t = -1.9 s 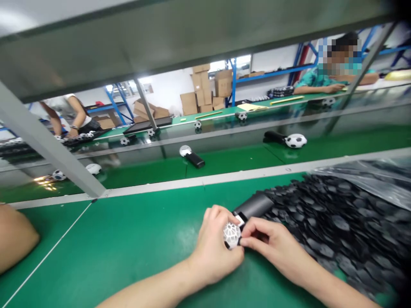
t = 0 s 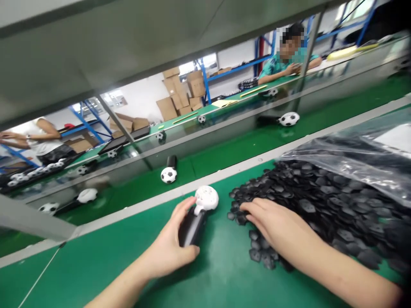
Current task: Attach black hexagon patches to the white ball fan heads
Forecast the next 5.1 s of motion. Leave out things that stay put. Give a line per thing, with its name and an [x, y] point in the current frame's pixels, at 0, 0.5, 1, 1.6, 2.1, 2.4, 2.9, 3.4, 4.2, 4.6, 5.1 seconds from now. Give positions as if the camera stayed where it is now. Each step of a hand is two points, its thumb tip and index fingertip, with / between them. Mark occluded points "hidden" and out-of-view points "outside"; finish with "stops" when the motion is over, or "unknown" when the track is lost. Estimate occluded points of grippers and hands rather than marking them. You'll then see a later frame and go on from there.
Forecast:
soccer ball fan with black handle: [198, 214] [197, 250] [202, 250] [201, 245] [193, 253] [185, 252] [196, 242] [198, 244] [197, 242] [200, 247] [204, 241]
black hexagon patch: hidden [235, 229] [223, 244] [221, 240] [218, 247] [206, 248] [204, 245] [205, 249] [202, 247] [202, 251] hidden
black hexagon patch: hidden hidden hidden hidden hidden hidden [233, 234] [221, 251] [219, 248] [220, 255] [208, 259]
left hand: [193, 246]/[196, 198] [208, 258]/[208, 208] [223, 257]/[216, 215] [221, 246]/[215, 216] [211, 257]/[212, 218] [193, 246]/[212, 217] [190, 240]/[218, 222] [203, 256]/[220, 221] [224, 259]/[217, 222] [228, 269]/[219, 223] [218, 270]/[225, 232]
right hand: [252, 215]/[243, 216] [238, 228]/[229, 227] [229, 243]/[229, 248] [226, 237]/[231, 243] [227, 219]/[225, 214] [237, 223]/[233, 222] [236, 231]/[234, 236] [228, 249]/[231, 258] [225, 246]/[231, 254] [244, 219]/[242, 213] [235, 238]/[236, 243]

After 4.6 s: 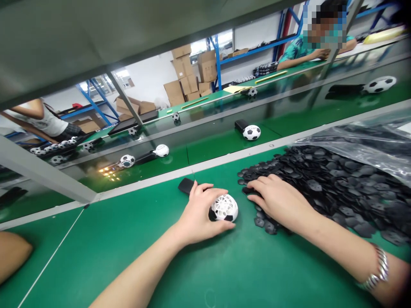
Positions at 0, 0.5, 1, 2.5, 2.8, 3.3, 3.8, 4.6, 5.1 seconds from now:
soccer ball fan with black handle: [217, 204] [219, 202] [218, 202] [220, 203] [223, 205] [214, 191] [224, 194] [227, 196] [229, 197]
black hexagon patch: [229, 218] [218, 220] [217, 220] [217, 222] [219, 226] hidden hidden hidden hidden
black hexagon patch: hidden [242, 201] [241, 207] [232, 219] [235, 224] [215, 211] [213, 215] stops
left hand: [235, 229]/[229, 194] [226, 229]/[234, 201] [223, 229]/[235, 201] [235, 226]/[239, 208] [238, 232]/[241, 210] [219, 220]/[219, 192] [222, 222]/[226, 195] [222, 223]/[229, 198] [221, 223]/[230, 199]
right hand: [252, 194]/[249, 190] [244, 205]/[244, 210] [243, 208]/[237, 209] [235, 216]/[239, 217] [235, 205]/[241, 205] [248, 204]/[245, 207] [249, 209]/[248, 210] [241, 205]/[235, 207] [238, 209]/[233, 212]

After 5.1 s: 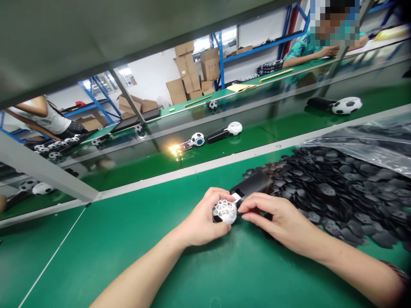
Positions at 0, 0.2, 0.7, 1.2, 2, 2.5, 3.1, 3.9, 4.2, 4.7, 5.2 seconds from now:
soccer ball fan with black handle: [236, 200] [235, 201] [234, 201] [217, 185] [167, 149] [178, 146] stops
soccer ball fan with black handle: [227, 131] [227, 131] [227, 131] [227, 131] [252, 118] [235, 133] [198, 192] [220, 208] stops
black hexagon patch: hidden hidden hidden hidden hidden hidden hidden [248, 206] [247, 202] [242, 215] [236, 219]
left hand: [227, 227]/[236, 202] [230, 229]/[237, 204] [236, 222]/[238, 205] [209, 203]/[215, 187] [172, 152]/[164, 149] [213, 154]/[225, 160] [191, 193]/[197, 173] [230, 218]/[223, 186] [232, 222]/[225, 190] [234, 222]/[228, 185] [236, 221]/[231, 188]
right hand: [245, 213]/[240, 215] [246, 215]/[236, 220] [238, 212]/[240, 211] [241, 178]/[240, 171] [236, 130]/[236, 127] [245, 149]/[246, 155] [259, 208]/[260, 211] [249, 206]/[246, 208] [251, 200]/[246, 204] [247, 212]/[244, 217] [238, 216]/[242, 222]

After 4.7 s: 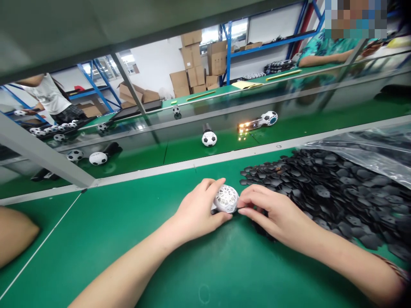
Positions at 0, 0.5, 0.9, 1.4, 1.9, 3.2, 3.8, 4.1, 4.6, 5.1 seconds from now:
black hexagon patch: [237, 210] [231, 213] [230, 210] [233, 212] [219, 208] [216, 207] [212, 207] [212, 206] hidden hidden
black hexagon patch: hidden hidden hidden hidden hidden [232, 213] [228, 210] [227, 208] [222, 214] [213, 212]
left hand: [229, 215]/[226, 180] [231, 215]/[228, 184] [231, 217]/[228, 186] [231, 217]/[229, 187] [205, 203]/[233, 188] [239, 223]/[230, 186] [232, 218]/[228, 188] [232, 217]/[230, 188] [235, 226]/[233, 192] [223, 222]/[234, 197]
right hand: [243, 207]/[239, 211] [233, 211]/[237, 216] [235, 208]/[239, 209] [240, 203]/[237, 194] [261, 195]/[252, 199] [236, 211]/[240, 216] [233, 209]/[239, 207] [234, 205]/[239, 205] [261, 205]/[262, 213] [261, 204]/[263, 210]

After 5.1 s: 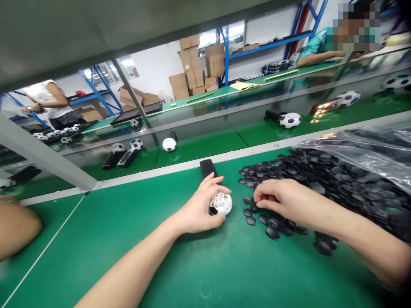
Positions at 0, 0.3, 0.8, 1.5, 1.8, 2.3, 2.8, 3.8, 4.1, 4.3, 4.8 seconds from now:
soccer ball fan with black handle: [217, 194] [218, 194] [220, 193] [222, 192] [222, 192] [224, 193] [221, 188] [229, 192] [229, 192] [227, 190] [151, 140]
soccer ball fan with black handle: [170, 142] [170, 142] [170, 142] [170, 142] [170, 142] [170, 142] [170, 142] [170, 142] [170, 142] [170, 142] [234, 122]
black hexagon patch: hidden hidden [242, 208] [230, 211] [228, 210] [228, 212] [217, 207] hidden hidden hidden hidden
black hexagon patch: hidden hidden hidden hidden hidden hidden [242, 208] [228, 207] [227, 207] [226, 206] hidden
left hand: [223, 219]/[233, 196] [229, 219]/[233, 196] [223, 222]/[227, 190] [236, 221]/[231, 189] [233, 220]/[230, 189] [229, 220]/[234, 193] [224, 215]/[224, 186] [230, 216]/[231, 196] [227, 213]/[232, 197] [225, 214]/[229, 197] [158, 149]/[154, 145]
right hand: [259, 202]/[261, 207] [250, 211]/[248, 216] [247, 207]/[241, 214] [235, 209]/[230, 212] [231, 207]/[235, 205] [233, 202]/[238, 204] [244, 211]/[246, 213] [232, 203]/[231, 209] [230, 203]/[233, 207] [229, 202]/[233, 204] [240, 130]/[246, 120]

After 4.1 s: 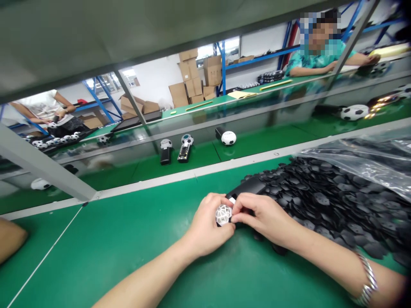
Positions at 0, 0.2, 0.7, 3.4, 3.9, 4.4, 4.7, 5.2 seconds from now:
soccer ball fan with black handle: [233, 204] [231, 203] [152, 148] [195, 150] stops
soccer ball fan with black handle: [227, 137] [227, 137] [235, 133] hidden hidden [212, 233] [216, 214] [219, 213]
black hexagon patch: hidden hidden hidden hidden hidden [250, 203] [247, 204] [236, 224]
left hand: [231, 226]/[235, 210] [229, 228]/[233, 209] [159, 158]/[155, 154] unknown
right hand: [234, 215]/[237, 220] [233, 214]/[237, 217] [240, 139]/[246, 129] [282, 211]/[265, 208] unknown

